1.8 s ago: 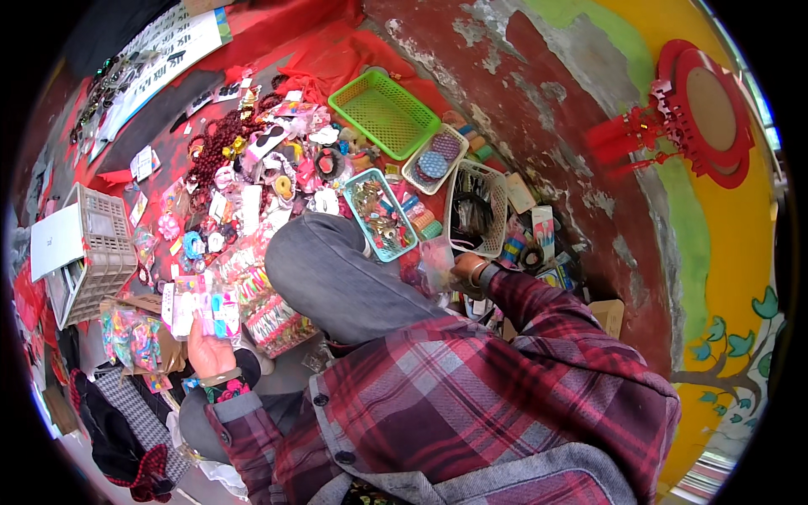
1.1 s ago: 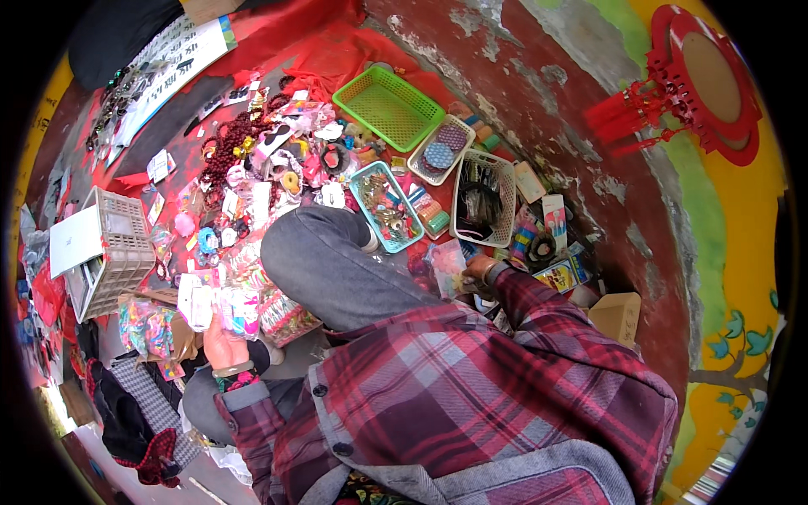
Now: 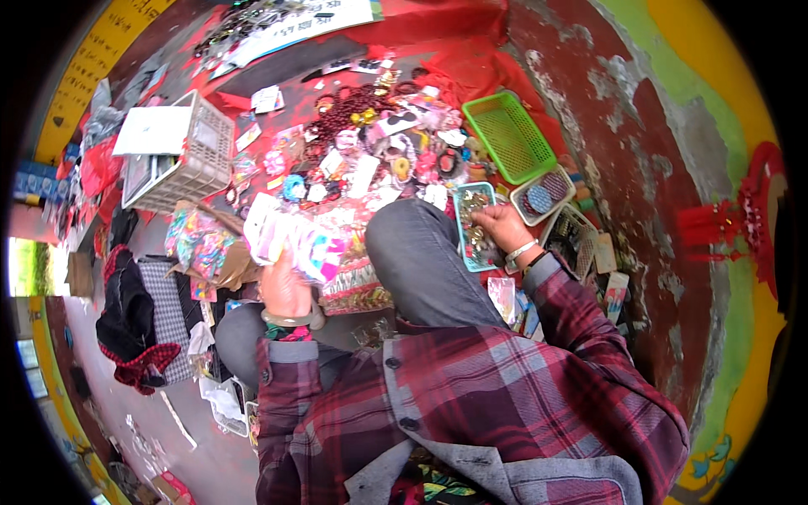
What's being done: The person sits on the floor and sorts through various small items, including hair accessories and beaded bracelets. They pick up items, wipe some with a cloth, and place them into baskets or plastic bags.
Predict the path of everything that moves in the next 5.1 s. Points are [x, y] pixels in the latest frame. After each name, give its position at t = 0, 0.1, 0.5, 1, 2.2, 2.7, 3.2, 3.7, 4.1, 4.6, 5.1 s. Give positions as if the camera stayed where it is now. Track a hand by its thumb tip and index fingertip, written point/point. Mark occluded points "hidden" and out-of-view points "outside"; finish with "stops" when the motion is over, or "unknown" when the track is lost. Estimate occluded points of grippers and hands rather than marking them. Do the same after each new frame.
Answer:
clear pack of colourful hair ties: [300, 244] [298, 239] [306, 233] [318, 227] [234, 226] [240, 221] [283, 235] [259, 249] [284, 239] [233, 228] [209, 244]
grey wiping cloth: [486, 242] [469, 242] [395, 287] [404, 276] [337, 266] [250, 258] [294, 182] [258, 252] [275, 197] [258, 254] [281, 248]
left hand: [285, 245]/[287, 225] [282, 242]/[286, 219] [283, 242]/[291, 208] [265, 241]/[279, 215] [191, 234]/[207, 198] [218, 237]/[241, 207] [238, 229]/[270, 204] [233, 240]/[250, 209] [252, 230]/[269, 207] [223, 237]/[234, 214] [179, 257]/[187, 236]
right hand: [474, 217]/[475, 226] [446, 204]/[441, 204] [361, 245]/[352, 252] [374, 233]/[372, 236] [307, 226]/[301, 224] [258, 275]/[230, 244] [278, 163]/[282, 156] [245, 242]/[232, 212] [264, 180]/[272, 165] [257, 251]/[235, 222] [258, 221]/[253, 229]

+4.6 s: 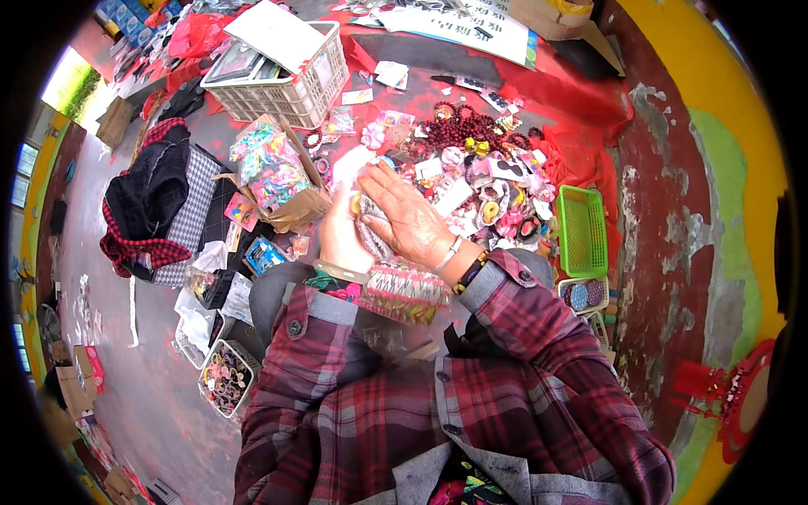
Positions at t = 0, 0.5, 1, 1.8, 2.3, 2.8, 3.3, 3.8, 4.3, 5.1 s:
clear pack of colourful hair ties: [356, 183] [324, 182] [355, 179] [378, 210] [391, 227] [389, 254] [410, 250] [382, 240] [389, 243] [364, 199]
grey wiping cloth: [371, 225] [396, 232] [403, 230] [381, 220] [425, 201] [381, 221] [423, 199] [380, 222] [386, 216] [368, 235]
left hand: [341, 185]/[364, 170] [279, 173]/[305, 159] [324, 177]/[349, 165] [355, 188]/[392, 180] [366, 198]/[398, 183] [357, 194]/[393, 179] [417, 249]/[422, 211] [352, 189]/[396, 180] [361, 195]/[398, 183] [334, 190]/[369, 180]
right hand: [370, 220]/[367, 180] [391, 194]/[374, 196] [398, 212]/[388, 194] [376, 227]/[371, 178] [421, 165]/[416, 156] [376, 218]/[370, 180] [419, 164]/[420, 160] [372, 214]/[372, 179] [380, 196]/[378, 162] [362, 227]/[358, 191]

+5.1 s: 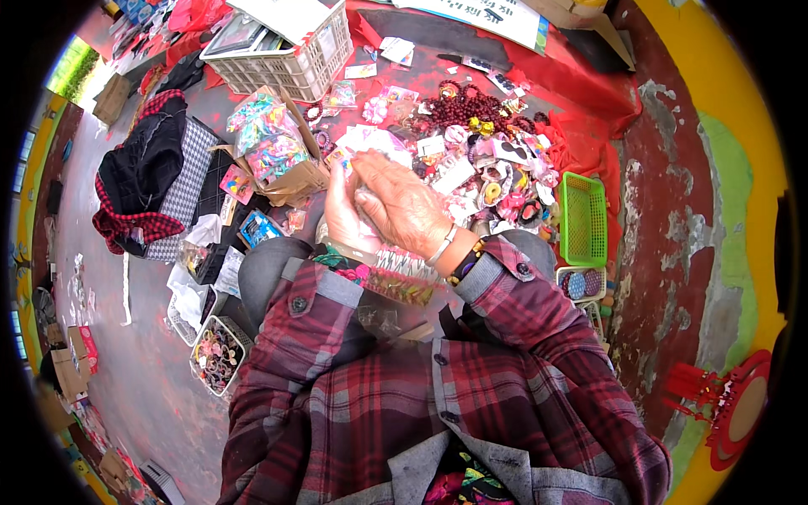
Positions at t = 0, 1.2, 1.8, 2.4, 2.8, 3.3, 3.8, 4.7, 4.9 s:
clear pack of colourful hair ties: [366, 170] [345, 174] [413, 182] [593, 304] [583, 293] [590, 283] stops
small packet of pastel hair accessories: hidden hidden hidden [496, 349] [496, 349] [496, 349] [491, 348] [517, 338] [540, 319]
grey wiping cloth: [370, 208] [405, 227] [436, 260] [562, 325] [559, 312] [565, 316] [484, 372] [513, 368] [526, 350]
left hand: [335, 161]/[372, 151] [315, 173]/[330, 159] [365, 181]/[386, 166] [294, 142]/[316, 134] [249, 148]/[270, 140] [245, 159]/[262, 155] [249, 163]/[263, 159] [261, 163]/[274, 160] [262, 164]/[275, 162]
right hand: [363, 199]/[361, 161] [371, 184]/[368, 191] [430, 204]/[430, 201] [580, 312]/[573, 311] [577, 304]/[569, 303] [573, 306]/[569, 306] [482, 369]/[486, 366] [511, 357]/[512, 356] [534, 333]/[533, 337]

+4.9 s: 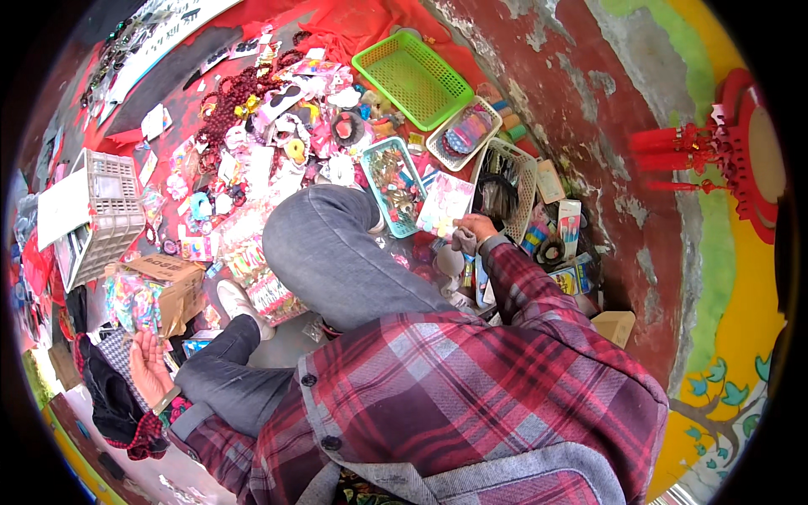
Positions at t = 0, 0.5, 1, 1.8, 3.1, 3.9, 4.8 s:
small packet of pastel hair accessories: [446, 206] [439, 182] [453, 127] [463, 124] stops
grey wiping cloth: [462, 241] [442, 219] [464, 157] [375, 167] [329, 148] [294, 120] [206, 182]
pale pink fabric headband: hidden hidden hidden hidden [294, 135] [245, 122] [169, 234]
left hand: [133, 347]/[138, 332] [134, 346]/[140, 333] [133, 349]/[139, 336] [142, 345]/[148, 334] [147, 360]/[152, 350] [145, 349]/[151, 339] [145, 280]/[147, 268]
right hand: [455, 220]/[459, 223] [454, 199]/[451, 199] [467, 151]/[477, 155] [366, 168]/[366, 160] [314, 144]/[318, 132] [254, 115]/[258, 118] [162, 162]/[164, 171]

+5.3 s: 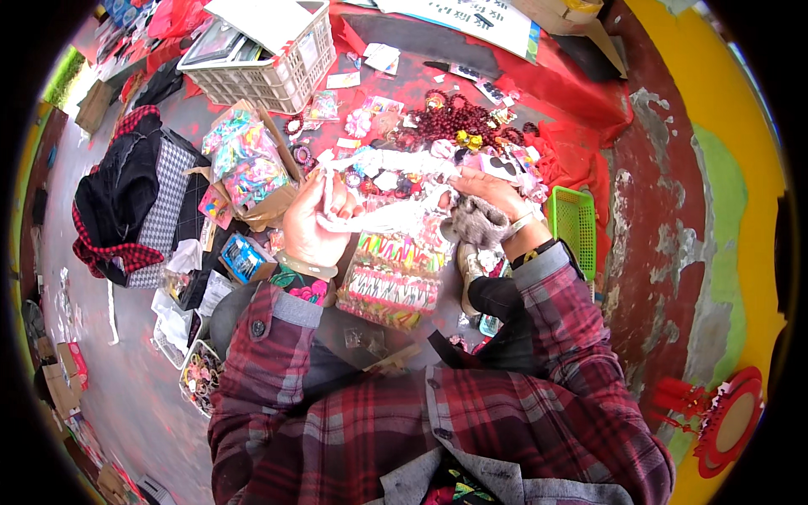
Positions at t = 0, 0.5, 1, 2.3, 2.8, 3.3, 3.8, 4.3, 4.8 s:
grey wiping cloth: [477, 222] [424, 269] [409, 311] [406, 307] [433, 317] [445, 317] [444, 267] [438, 287] [450, 259]
pale pink fabric headband: [383, 192] [358, 195] [338, 212] [374, 231] [373, 253] [355, 244] [401, 205] [377, 220] [376, 207]
left hand: [318, 173]/[330, 183] [309, 181]/[333, 140] [310, 177]/[310, 142] [363, 207]/[372, 193] [358, 205]/[366, 197] [317, 181]/[332, 178] [376, 193]/[396, 207] [367, 196]/[382, 196] [361, 195]/[376, 201]
right hand: [457, 176]/[451, 174] [403, 237]/[403, 230] [376, 275]/[383, 278] [375, 277]/[387, 272] [389, 304]/[404, 294] [393, 314]/[398, 306] [406, 237]/[400, 233] [397, 266]/[392, 256] [428, 227]/[425, 216]

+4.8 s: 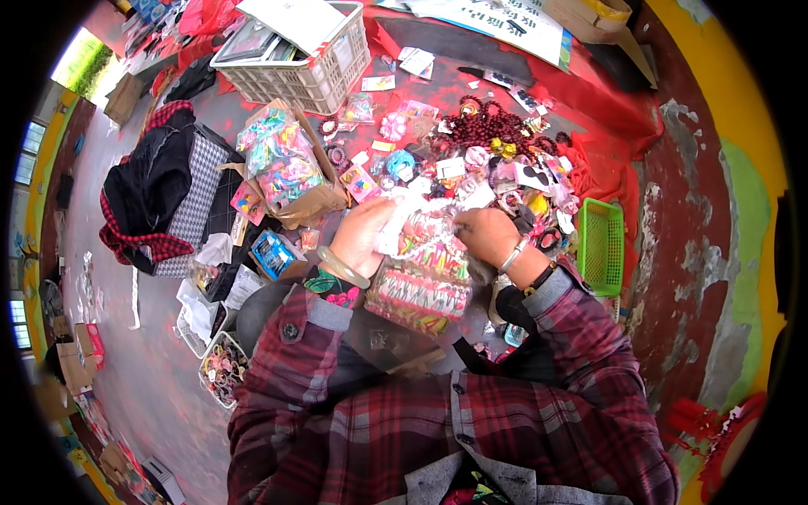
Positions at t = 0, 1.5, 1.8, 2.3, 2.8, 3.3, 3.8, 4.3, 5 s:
grey wiping cloth: [481, 268] [488, 237] [462, 273] [477, 318] [529, 238] [597, 218] [521, 264] [511, 262] [499, 296]
pale pink fabric headband: [410, 212] [440, 212] [411, 201] [428, 313] [495, 181] [570, 170] [616, 183] stops
left hand: [397, 200]/[411, 206] [428, 230]/[436, 223] [412, 202]/[418, 196] [385, 197]/[384, 195] [402, 216]/[400, 210] [407, 216]/[404, 212] [342, 205]/[350, 210] [229, 387]/[232, 389] [333, 416]/[338, 414]
right hand: [461, 234]/[458, 223] [475, 200]/[476, 196] [432, 233]/[428, 226] [456, 318]/[454, 308] [515, 222]/[517, 214] [593, 179]/[588, 172] [501, 235]/[500, 231] [488, 236]/[493, 235] [468, 273]/[474, 271]

